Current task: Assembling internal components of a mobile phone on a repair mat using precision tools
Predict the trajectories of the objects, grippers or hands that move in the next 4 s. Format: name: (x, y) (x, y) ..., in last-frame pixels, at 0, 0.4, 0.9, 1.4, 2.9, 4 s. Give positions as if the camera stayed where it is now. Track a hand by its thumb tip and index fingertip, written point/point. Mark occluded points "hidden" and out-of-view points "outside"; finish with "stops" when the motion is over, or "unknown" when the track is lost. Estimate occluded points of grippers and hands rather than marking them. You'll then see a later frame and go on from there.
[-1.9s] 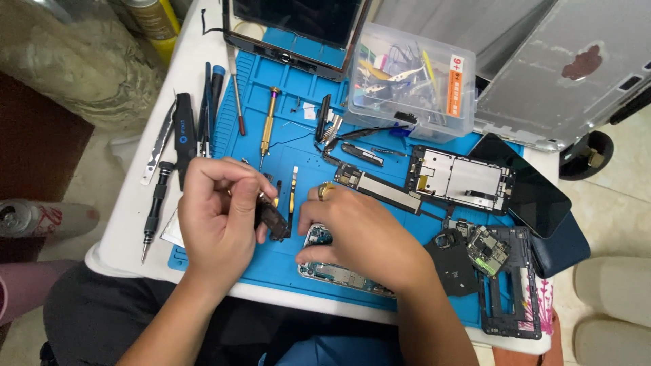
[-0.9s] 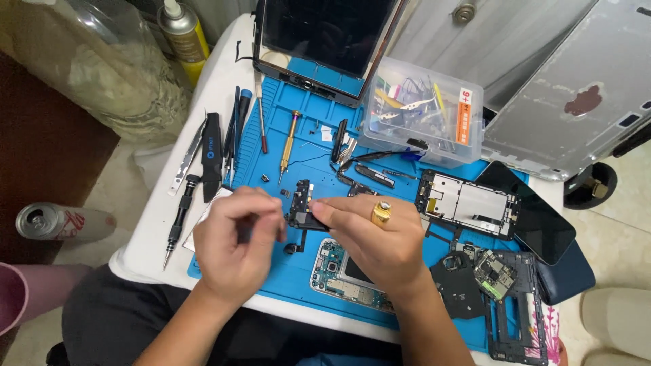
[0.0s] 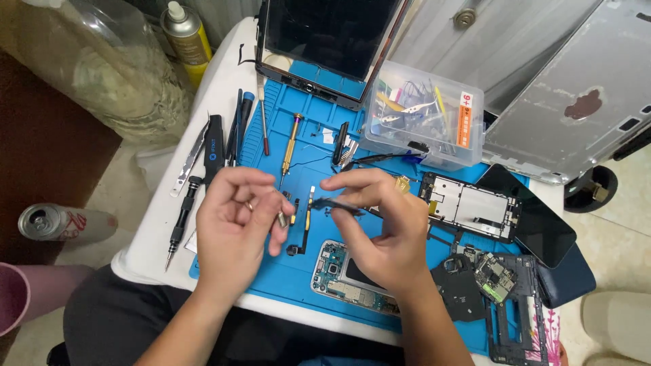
black L-shaped speaker module: (336, 206) (336, 198) (328, 193) (339, 204) (382, 214) (337, 164)
short silver metal bit: (281, 217) (287, 211) (297, 209) (310, 212) (255, 185) hidden
left hand: (276, 194)/(272, 186) (280, 191)/(274, 183) (289, 193)/(279, 186) (301, 201)/(292, 193) (244, 174)/(229, 168) (250, 172)/(261, 163)
right hand: (335, 205)/(347, 211) (335, 200)/(322, 179) (307, 211)/(310, 211) (325, 214)/(318, 211) (378, 213)/(377, 219) (344, 180)/(343, 161)

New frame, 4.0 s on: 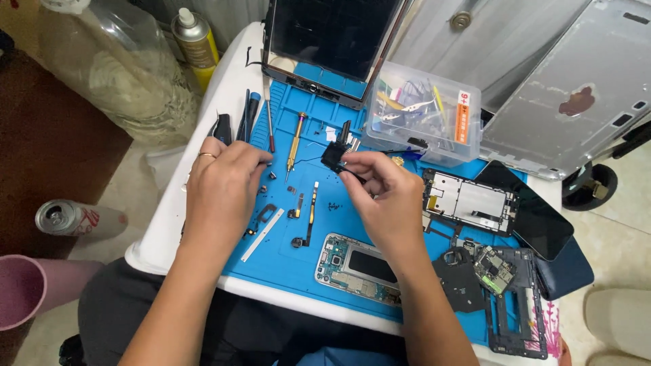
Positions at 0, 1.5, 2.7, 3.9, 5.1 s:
black L-shaped speaker module: (339, 160) (257, 161) (201, 135) (282, 198) (307, 135)
left hand: (256, 168)/(267, 159) (228, 163)/(213, 161) (187, 151)/(173, 149) (267, 180)/(269, 178) (295, 136)/(288, 118)
right hand: (345, 175)/(344, 157) (470, 155)/(463, 150) (458, 159)/(453, 155) (442, 169)/(435, 166) (474, 158)/(466, 150)

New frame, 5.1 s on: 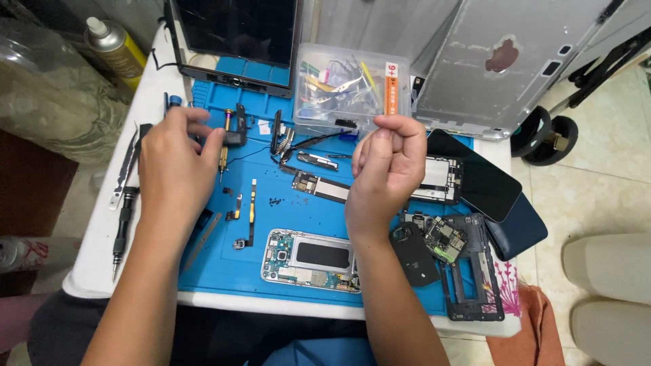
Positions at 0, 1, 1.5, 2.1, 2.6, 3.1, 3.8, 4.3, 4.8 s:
metal tweezers: (125, 168) (125, 168) (125, 168) (125, 168) (125, 168) (125, 168) (121, 155) (100, 138) (226, 222)
left hand: (216, 133)/(203, 115) (260, 222)/(270, 214) (258, 224)/(268, 223) (252, 218)/(261, 218) (266, 231)/(272, 228) (215, 206)/(224, 199) (121, 173)/(118, 166) (97, 157)/(85, 158) (227, 235)/(233, 222)
right hand: (384, 129)/(375, 121) (327, 271)/(325, 257) (319, 283)/(327, 258) (288, 282)/(281, 273) (293, 287)/(283, 273) (291, 282)/(298, 247) (293, 278)/(300, 235) (289, 281)/(300, 234) (288, 284)/(301, 248)

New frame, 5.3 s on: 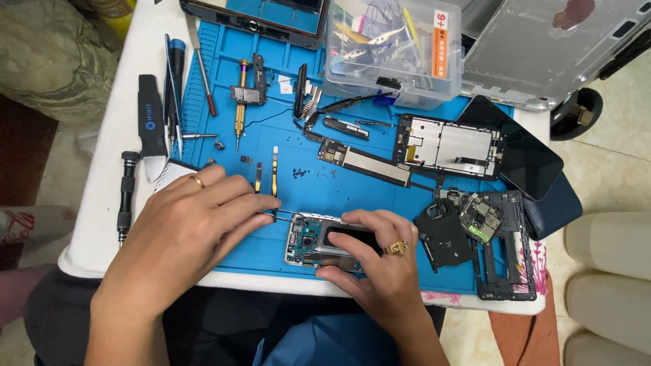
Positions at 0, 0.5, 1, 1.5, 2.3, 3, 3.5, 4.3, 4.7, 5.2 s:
opened silver phone chassis with circuit board: (334, 243) (333, 249) (331, 249) (363, 268) (358, 248) (346, 244) (344, 246) stops
metal tweezers: (273, 213) (272, 225) (269, 228) (205, 167) (103, 134) hidden hidden hidden (105, 147) (105, 147)
black screwdriver with blue cap: (175, 78) (175, 78) (175, 78) (175, 78) (175, 78) (175, 78) (169, 44) outside outside (59, 70)
thin blue metal spudger: (174, 91) (174, 91) (174, 91) (174, 91) (174, 91) hidden hidden hidden outside (125, 103)
left hand: (269, 221)/(274, 205) (268, 226)/(270, 210) (264, 227)/(264, 216) (194, 172)/(203, 150) (94, 141)/(95, 128) (172, 96)/(150, 90) (175, 72)/(152, 71) (183, 40)/outside outside (82, 61)/(75, 91)
right hand: (317, 269)/(332, 236) (317, 273)/(326, 249) (314, 271)/(322, 248) (331, 281)/(360, 225) (321, 271)/(353, 206) (317, 270)/(349, 203) (319, 272)/(351, 206) (320, 276)/(348, 213) (319, 275)/(346, 213) (318, 272)/(346, 209)

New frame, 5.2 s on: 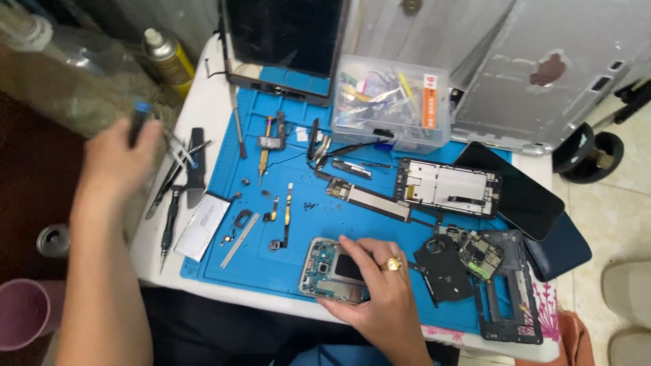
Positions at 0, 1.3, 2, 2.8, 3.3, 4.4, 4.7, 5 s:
black screwdriver with blue cap: (136, 126) (161, 128) (236, 221) (237, 229) (242, 236) (245, 231) (244, 231) (220, 238)
thin blue metal spudger: (178, 149) (213, 127) stops
left hand: (153, 120)/(144, 140) (175, 129)/(170, 142) (262, 227)/(200, 181) (260, 235)/(209, 201) (262, 235)/(213, 212) (261, 232)/(223, 197) (261, 233)/(224, 198) (235, 238)/(182, 215)
right hand: (320, 295)/(344, 238) (317, 292)/(342, 236) (316, 301)/(347, 238) (316, 301)/(345, 237) (317, 301)/(348, 237) (314, 310)/(340, 243) (314, 310)/(340, 243) (316, 301)/(346, 237)

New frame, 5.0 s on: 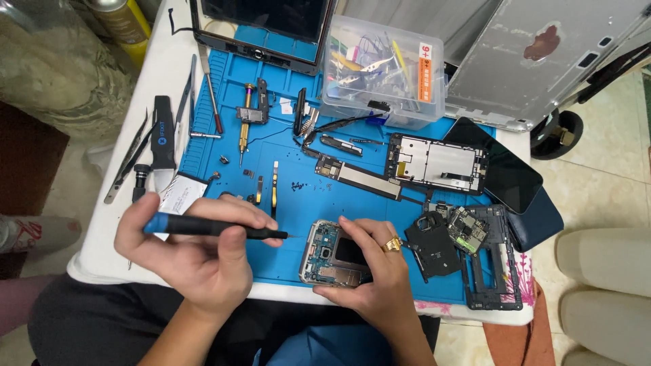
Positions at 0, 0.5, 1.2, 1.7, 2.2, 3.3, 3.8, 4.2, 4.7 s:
opened silver phone chassis with circuit board: (342, 257) (346, 260) (338, 253) (338, 249) (341, 250) (334, 254) (328, 254) stops
black screwdriver with blue cap: (216, 228) (214, 223) (278, 226) (272, 221) (205, 159) (211, 194) (259, 206) (264, 207) (265, 212)
small SIM card tray: hidden hidden hidden (294, 226) hidden (233, 77) stops
left hand: (232, 226)/(165, 200) (220, 221)/(158, 185) (298, 233)/(278, 251) (283, 230)/(269, 242) (222, 161)/(210, 178) (234, 187)/(259, 196) (292, 222)/(270, 194) (296, 223)/(275, 195) (299, 232)/(279, 201)
right hand: (312, 287)/(343, 218) (312, 290)/(345, 222) (309, 274)/(341, 221) (309, 274)/(341, 218) (310, 275)/(344, 218) (310, 281)/(338, 222) (307, 283)/(334, 225) (309, 281)/(333, 228) (308, 279)/(331, 231)

